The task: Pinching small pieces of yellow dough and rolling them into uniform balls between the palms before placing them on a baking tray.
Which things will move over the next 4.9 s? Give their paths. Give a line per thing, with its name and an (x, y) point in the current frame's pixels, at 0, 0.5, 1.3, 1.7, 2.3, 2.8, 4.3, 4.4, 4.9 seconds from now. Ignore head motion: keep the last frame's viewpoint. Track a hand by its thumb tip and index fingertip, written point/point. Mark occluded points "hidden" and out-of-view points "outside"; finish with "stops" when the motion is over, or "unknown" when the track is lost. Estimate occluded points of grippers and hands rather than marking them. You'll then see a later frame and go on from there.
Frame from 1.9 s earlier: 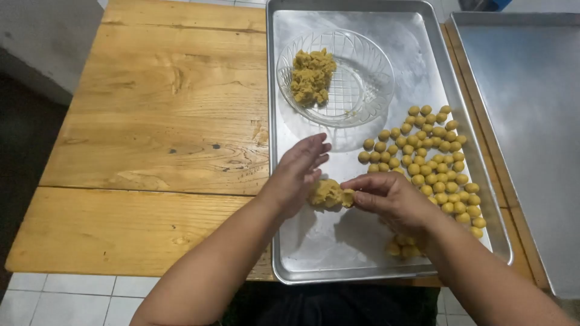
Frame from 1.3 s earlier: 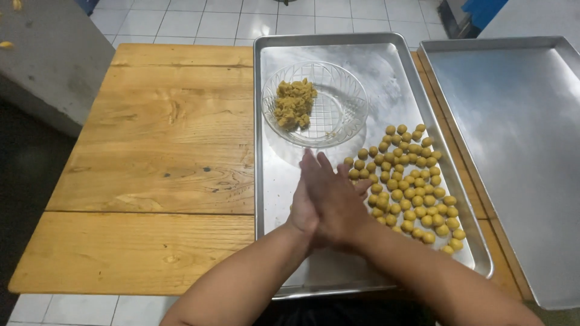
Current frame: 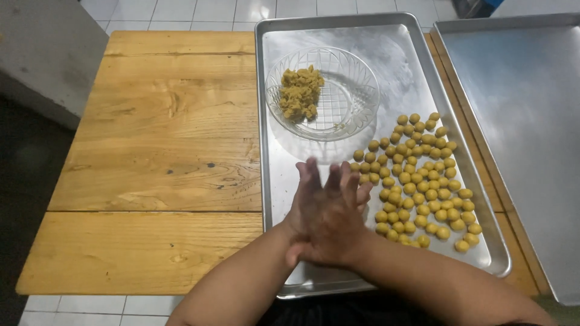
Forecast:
small yellow dough ball: hidden hidden hidden (334, 211) (379, 215) (430, 223) hidden hidden hidden
left hand: (295, 163)/(366, 168) (278, 263)/(294, 189) (294, 163)/(373, 172) (289, 163)/(337, 168) (317, 170)/(367, 174) (339, 179)/(353, 168) (323, 161)/(329, 154) (323, 160)/(329, 155) (310, 158)/(343, 161)
right hand: (281, 266)/(302, 175) (312, 238)/(337, 162) (317, 213)/(341, 138) (339, 206)/(325, 183) (374, 224)/(370, 210) (424, 227)/(424, 216) (336, 216)/(337, 211) (334, 212)/(337, 211) (340, 199)/(328, 188)

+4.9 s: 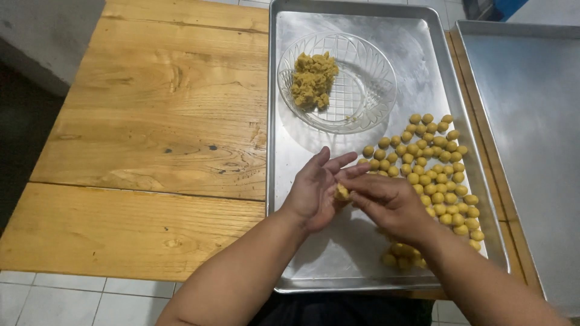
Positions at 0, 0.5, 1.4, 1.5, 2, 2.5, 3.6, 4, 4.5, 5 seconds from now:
small yellow dough ball: (342, 192) hidden hidden hidden hidden hidden hidden (426, 200) (467, 238) hidden
left hand: (322, 150)/(354, 156) (288, 143)/(353, 138) (285, 268)/(303, 181) (298, 155)/(359, 150) (301, 158)/(359, 161) (304, 155)/(385, 166) (298, 151)/(352, 158) (326, 156)/(363, 160) (367, 193)/(371, 167) (356, 181)/(362, 157)
right hand: (351, 195)/(340, 182) (307, 231)/(314, 151) (308, 243)/(333, 154) (303, 275)/(309, 192) (319, 264)/(328, 181) (319, 256)/(334, 175) (363, 221)/(349, 214) (423, 205)/(419, 190) (459, 246)/(452, 235) (456, 248)/(449, 237)

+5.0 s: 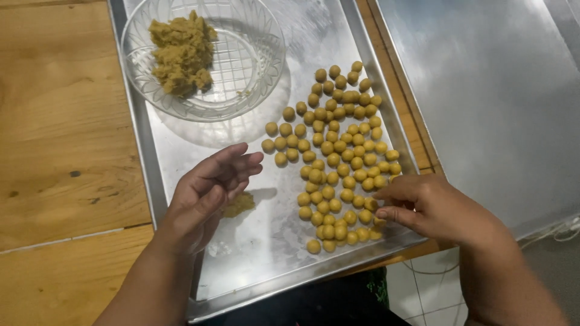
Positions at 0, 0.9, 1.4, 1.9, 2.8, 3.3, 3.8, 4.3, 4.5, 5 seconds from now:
small yellow dough ball: hidden hidden (266, 183) (239, 189) hidden hidden hidden hidden hidden hidden
left hand: (224, 190)/(244, 148) (194, 145)/(209, 137) (195, 147)/(214, 134) (182, 149)/(245, 138) (120, 176)/(249, 147) (154, 172)/(260, 142) (156, 171)/(276, 156) (156, 173)/(259, 152) (164, 167)/(246, 153) (269, 205)/(288, 187)
right hand: (379, 217)/(373, 204) (248, 207)/(236, 194) (266, 190)/(258, 183) (226, 194)/(198, 169) (197, 229)/(201, 126) (196, 209)/(222, 110) (186, 255)/(200, 128) (179, 276)/(171, 154) (207, 283)/(189, 185) (327, 185)/(318, 143)

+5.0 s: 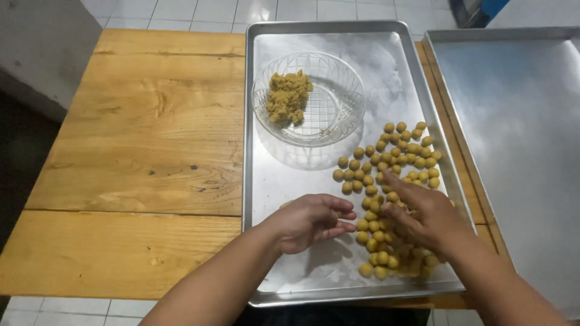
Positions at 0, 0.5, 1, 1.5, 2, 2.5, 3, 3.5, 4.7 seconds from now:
small yellow dough ball: hidden (379, 140) (408, 116) stops
small yellow dough ball: hidden hidden hidden hidden hidden (315, 213) (300, 220) (290, 211) (291, 214)
left hand: (336, 218)/(351, 209) (390, 146)/(388, 138) (414, 97)/(392, 99) (332, 146)/(328, 143) (302, 190)/(295, 175) (305, 205)/(300, 179) (302, 174)/(335, 182) (281, 171)/(315, 166) (273, 170)/(315, 165)
right hand: (388, 211)/(386, 175) (417, 206)/(419, 190) (420, 211)/(425, 203) (385, 216)/(380, 209) (310, 217)/(301, 204) (319, 215)/(317, 210) (307, 225)/(303, 216) (322, 202)/(314, 192) (299, 205)/(294, 197)

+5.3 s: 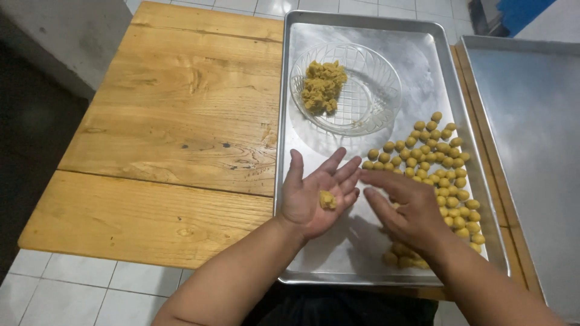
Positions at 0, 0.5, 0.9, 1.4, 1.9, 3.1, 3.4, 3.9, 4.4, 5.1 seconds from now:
small yellow dough ball: (327, 200) hidden hidden hidden (368, 208) hidden hidden hidden (362, 202) hidden
left hand: (285, 154)/(344, 149) (329, 151)/(410, 160) (325, 146)/(401, 136) (345, 159)/(414, 158) (313, 146)/(401, 157) (328, 156)/(399, 151) (331, 159)/(396, 162) (318, 217)/(354, 166) (322, 145)/(393, 148) (339, 191)/(385, 156)
right hand: (367, 191)/(358, 177) (375, 198)/(393, 130) (370, 206)/(400, 139) (367, 199)/(410, 131) (399, 195)/(379, 129) (356, 239)/(381, 164) (329, 263)/(345, 172) (333, 254)/(357, 169) (374, 201)/(366, 131) (351, 221)/(372, 146)

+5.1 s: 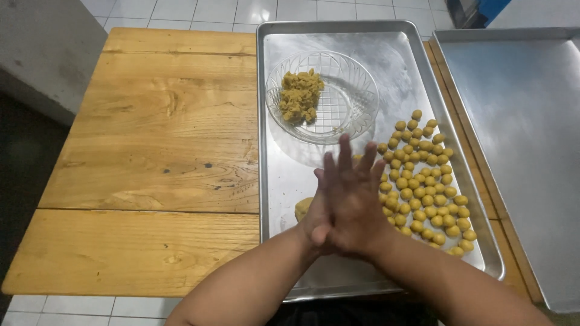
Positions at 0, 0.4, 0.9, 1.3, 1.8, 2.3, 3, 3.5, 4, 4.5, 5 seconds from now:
small yellow dough ball: hidden hidden hidden hidden hidden (345, 228) (395, 133) (403, 115) stops
left hand: (312, 200)/(355, 160) (318, 193)/(369, 164) (306, 192)/(368, 165) (311, 164)/(386, 172) (310, 168)/(384, 179) (350, 180)/(377, 208) (414, 137)/(398, 133) (402, 102)/(383, 104) (306, 148)/(309, 146) (306, 171)/(308, 168) (309, 171)/(311, 168)
right hand: (325, 229)/(340, 152) (348, 212)/(366, 144) (337, 226)/(351, 143) (342, 225)/(352, 149) (338, 224)/(351, 150) (359, 227)/(359, 173) (445, 181)/(444, 174) (442, 183)/(443, 175) (420, 191)/(416, 175) (323, 221)/(321, 204) (321, 213)/(329, 214)

